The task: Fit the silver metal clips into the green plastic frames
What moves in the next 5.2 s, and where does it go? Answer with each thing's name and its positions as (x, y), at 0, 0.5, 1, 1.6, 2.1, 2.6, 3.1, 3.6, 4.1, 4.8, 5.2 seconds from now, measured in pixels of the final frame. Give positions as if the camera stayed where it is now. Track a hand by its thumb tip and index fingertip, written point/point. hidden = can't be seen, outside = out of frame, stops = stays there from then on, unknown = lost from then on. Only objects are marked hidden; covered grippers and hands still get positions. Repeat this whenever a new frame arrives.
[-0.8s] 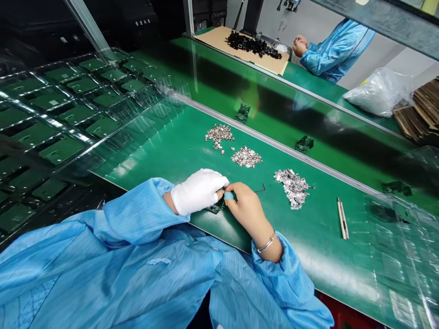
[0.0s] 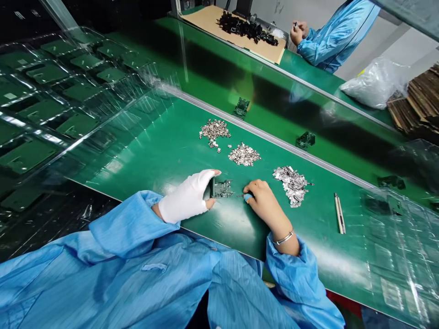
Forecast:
green plastic frame: (221, 188) (219, 190) (220, 191) (222, 192) (226, 191) (234, 196) (237, 198) (228, 194) stops
left hand: (211, 196)/(219, 174) (210, 198)/(217, 179) (209, 200)/(217, 179) (218, 203)/(221, 176) (221, 199)/(225, 177) (228, 192)/(228, 192) (237, 196)/(228, 200) (225, 184)/(229, 180) stops
right hand: (251, 196)/(242, 194) (241, 196)/(231, 192) (241, 200)/(232, 196) (237, 191)/(237, 192) (276, 181)/(270, 178) (259, 188)/(257, 189) (241, 201)/(237, 201) (238, 191)/(236, 191) (234, 184)/(231, 185) stops

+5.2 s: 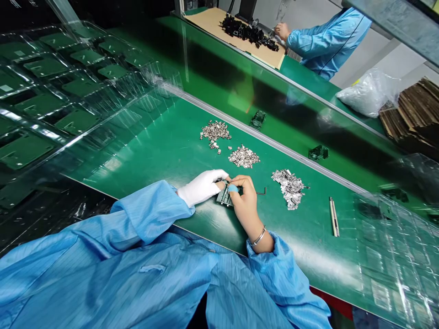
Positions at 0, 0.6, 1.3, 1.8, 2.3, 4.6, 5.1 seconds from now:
green plastic frame: (226, 195) (225, 196) (227, 193) (227, 186) (223, 179) (212, 94) (212, 94)
green plastic frame: hidden hidden hidden hidden hidden (46, 93) (202, 214)
left hand: (225, 184)/(229, 183) (229, 182)/(228, 184) (217, 170)/(217, 163) (223, 194)/(231, 177) (224, 186)/(230, 169) (44, 110)/(35, 84) (201, 182)/(206, 199)
right hand: (234, 189)/(232, 188) (233, 189)/(231, 187) (234, 201)/(234, 181) (236, 194)/(233, 181) (239, 191)/(237, 176) (230, 196)/(226, 193) (199, 227)/(199, 193)

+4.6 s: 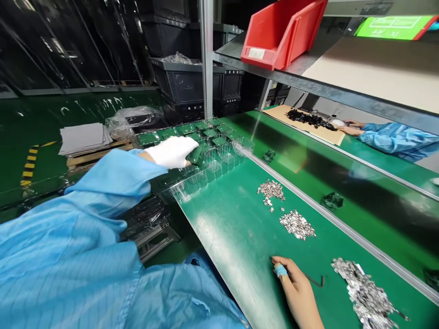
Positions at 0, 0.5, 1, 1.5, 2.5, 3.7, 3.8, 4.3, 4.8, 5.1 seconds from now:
green plastic frame: (196, 155) (253, 275) (282, 260) (282, 260) (285, 265) (281, 268) (281, 268) (280, 269) (273, 265) (267, 266)
left hand: (192, 163)/(194, 151) (257, 238)/(254, 258) (255, 193)/(256, 193) (259, 193)/(258, 194) (282, 269)/(278, 249) (281, 276)/(289, 261) (281, 270)/(291, 260) (278, 262)/(285, 255) (275, 260)/(279, 254) (271, 257)/(272, 256)
right hand: (279, 267)/(272, 260) (250, 290)/(261, 252) (277, 268)/(288, 241) (285, 267)/(290, 243) (307, 279)/(302, 278) (294, 276)/(291, 273) (293, 275)/(290, 273) (290, 276)/(287, 270) (285, 273)/(279, 256) (278, 270)/(272, 254)

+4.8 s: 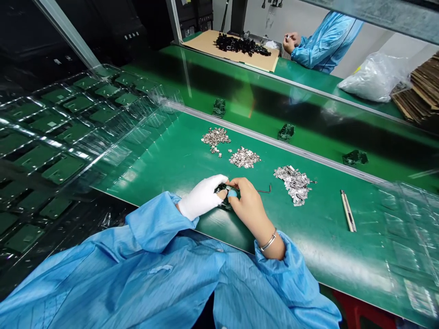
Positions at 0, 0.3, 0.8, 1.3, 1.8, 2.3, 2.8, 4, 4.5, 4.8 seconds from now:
green plastic frame: (225, 196) (220, 199) (220, 199) (217, 203) (222, 203) (222, 200) (224, 201) (227, 205) (227, 205) (225, 201)
left hand: (226, 191)/(229, 186) (222, 191)/(223, 190) (219, 199)/(222, 181) (227, 213)/(223, 197) (225, 209)/(227, 197) (223, 208)/(225, 181) (219, 197)/(220, 181) (233, 196)/(225, 201) (228, 205)/(215, 206) (226, 214)/(224, 183)
right hand: (235, 196)/(228, 187) (230, 197)/(223, 188) (240, 180)/(235, 177) (229, 199)/(220, 196) (234, 199)/(223, 194) (257, 170)/(252, 167) (257, 172)/(252, 171) (236, 198)/(225, 196) (230, 207)/(226, 208) (241, 195)/(237, 195)

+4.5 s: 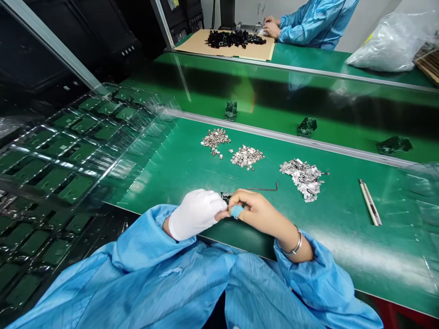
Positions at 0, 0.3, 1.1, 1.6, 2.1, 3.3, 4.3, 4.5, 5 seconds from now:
green plastic frame: (225, 200) (228, 205) (225, 203) (225, 207) (225, 205) (235, 200) stops
left hand: (231, 210)/(219, 211) (231, 218)/(226, 186) (226, 209)/(229, 190) (225, 199)/(228, 194) (226, 193)/(227, 187) (224, 209)/(227, 189) stops
right hand: (234, 211)/(229, 213) (245, 197)/(240, 198) (239, 199)/(234, 198) (239, 200)/(231, 199) (240, 197)/(233, 195) (258, 205)/(248, 202) (258, 205)/(249, 203) (258, 206)/(249, 205) (256, 209)/(247, 207)

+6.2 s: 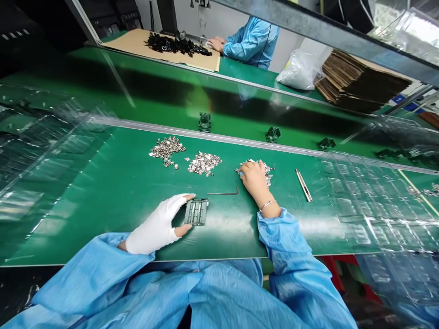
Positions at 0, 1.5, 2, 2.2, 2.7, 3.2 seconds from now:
right hand: (245, 174)/(239, 172) (193, 216)/(184, 213) (189, 215)/(189, 205) (191, 214)/(189, 209) (207, 200)/(204, 200) (203, 204)/(200, 203)

